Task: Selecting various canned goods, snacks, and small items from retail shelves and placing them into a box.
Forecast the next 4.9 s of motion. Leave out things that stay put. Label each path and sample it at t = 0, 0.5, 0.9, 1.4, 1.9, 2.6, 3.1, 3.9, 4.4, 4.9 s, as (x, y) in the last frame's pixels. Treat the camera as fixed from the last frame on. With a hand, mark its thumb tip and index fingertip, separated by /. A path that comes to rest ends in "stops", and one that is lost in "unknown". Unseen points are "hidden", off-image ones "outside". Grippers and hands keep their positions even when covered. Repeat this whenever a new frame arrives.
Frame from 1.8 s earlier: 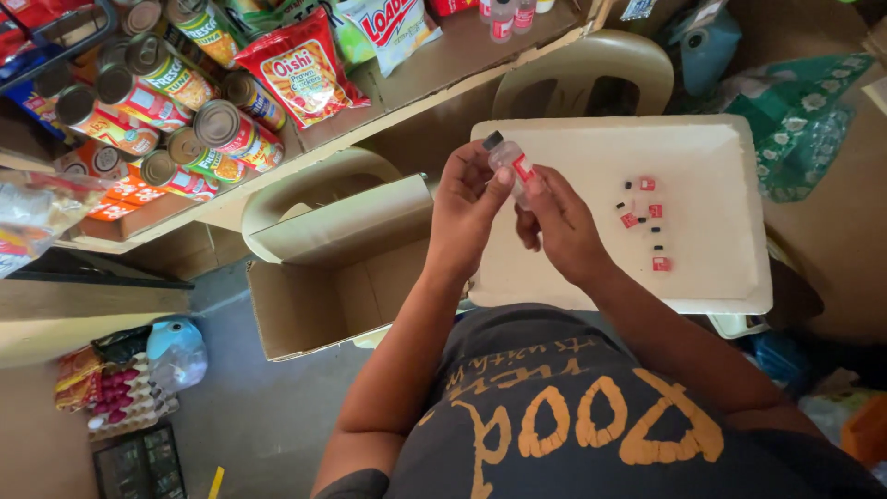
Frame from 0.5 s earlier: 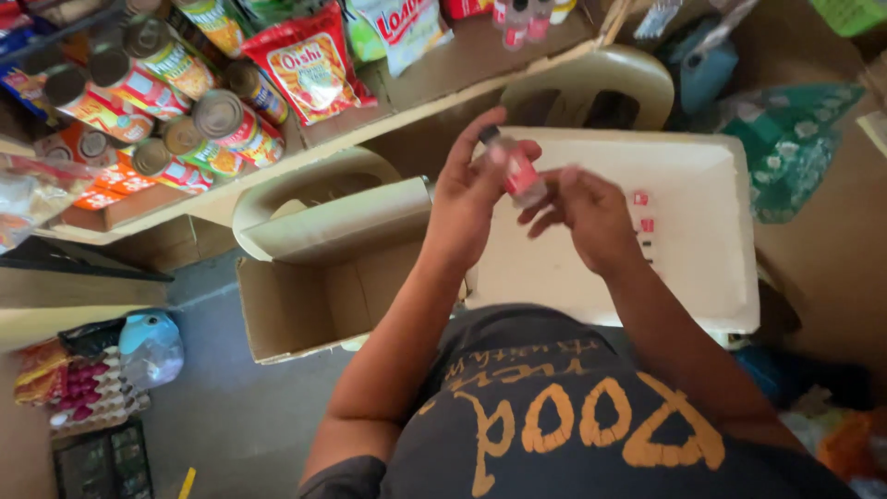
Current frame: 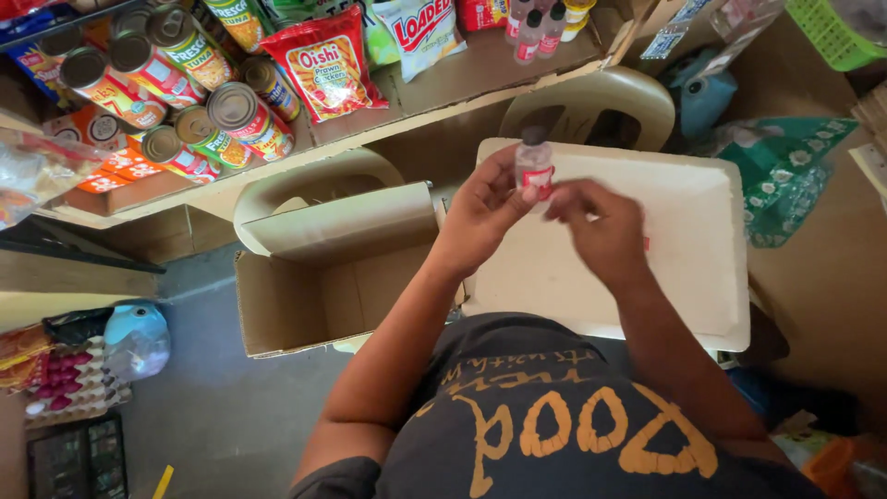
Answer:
small clear bottle with red label and black cap: (534, 166) (550, 181) (550, 174) (542, 176) (541, 190) (545, 187) (555, 188) (554, 184) (558, 177) (548, 185)
left hand: (531, 189)/(531, 149) (550, 205)/(543, 163) (541, 202)/(520, 148) (529, 197)/(523, 166) (550, 229)/(530, 179) (539, 211)/(532, 177) (555, 222)/(545, 175) (563, 221)/(539, 172) (555, 219)/(544, 171) (537, 208)/(542, 166)
right hand: (558, 196)/(553, 192) (572, 169)/(576, 162) (594, 151)/(593, 163) (581, 163)/(578, 144) (546, 198)/(551, 140) (554, 194)/(554, 128) (579, 177)/(569, 132) (564, 177)/(572, 132) (555, 202)/(576, 119) (563, 180)/(568, 129)

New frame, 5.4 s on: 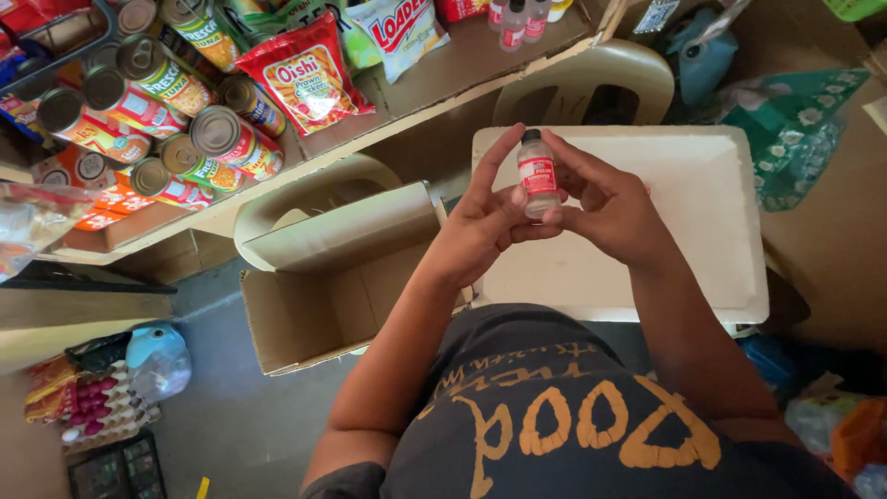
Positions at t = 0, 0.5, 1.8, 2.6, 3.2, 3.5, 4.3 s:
small clear bottle with red label and black cap: (536, 173) (527, 170) (479, 40) (488, 24) (484, 30) stops
small clear bottle with red label and black cap: hidden hidden hidden hidden (685, 251) (662, 259) (642, 262)
left hand: (527, 196)/(516, 131) (521, 185)/(506, 146) (484, 49)/(472, 15) (491, 49)/(471, 12) (591, 213)/(593, 197) (611, 231)/(615, 220) (605, 234)/(604, 227)
right hand: (546, 220)/(549, 136) (546, 204)/(546, 160) (504, 106)/(513, 63) (508, 98)/(507, 58) (614, 232)/(619, 224) (647, 264)/(661, 263) (625, 261)/(639, 260)

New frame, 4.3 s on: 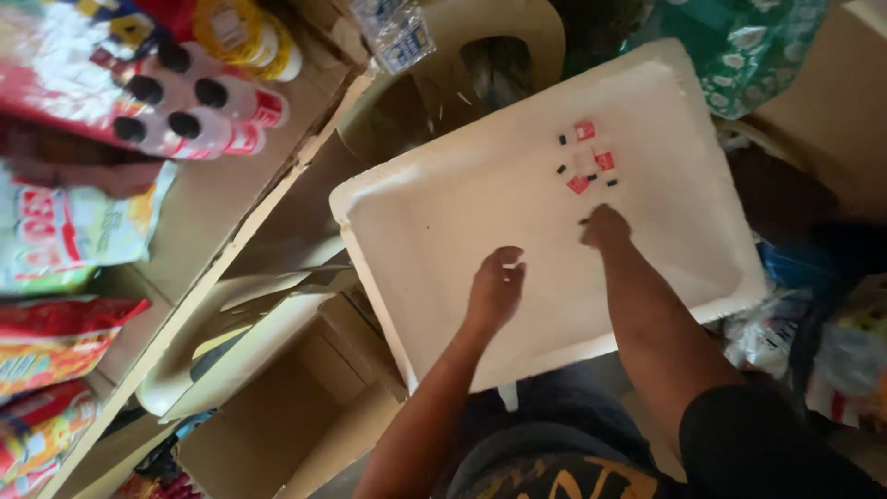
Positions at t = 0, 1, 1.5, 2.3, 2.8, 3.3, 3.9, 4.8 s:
small clear bottle with red label and black cap: (599, 225) (327, 466) (327, 479) outside outside outside outside outside
left hand: (522, 263)/(520, 250) (379, 421)/(334, 386) (357, 480)/(335, 415) outside/(328, 433) outside/(299, 453) outside/(291, 451) outside/(305, 466) outside/(283, 476)
right hand: (582, 224)/(597, 216) (365, 392)/(364, 371) (363, 378)/(380, 384) (331, 444)/(320, 413) (342, 434)/(314, 394) (330, 459)/(305, 405) outside/(295, 434) (343, 491)/(300, 443)

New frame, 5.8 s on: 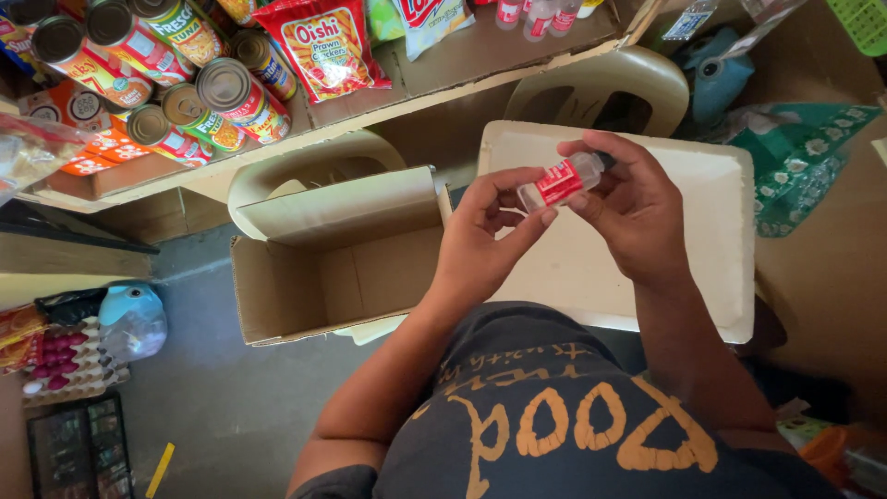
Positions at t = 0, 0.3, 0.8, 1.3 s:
left hand: (550, 217)/(535, 175) (537, 211)/(532, 176) (543, 217)/(530, 183) (556, 224)/(524, 194)
right hand: (571, 196)/(587, 136) (574, 199)/(586, 160) (571, 190)/(591, 127) (549, 197)/(572, 124)

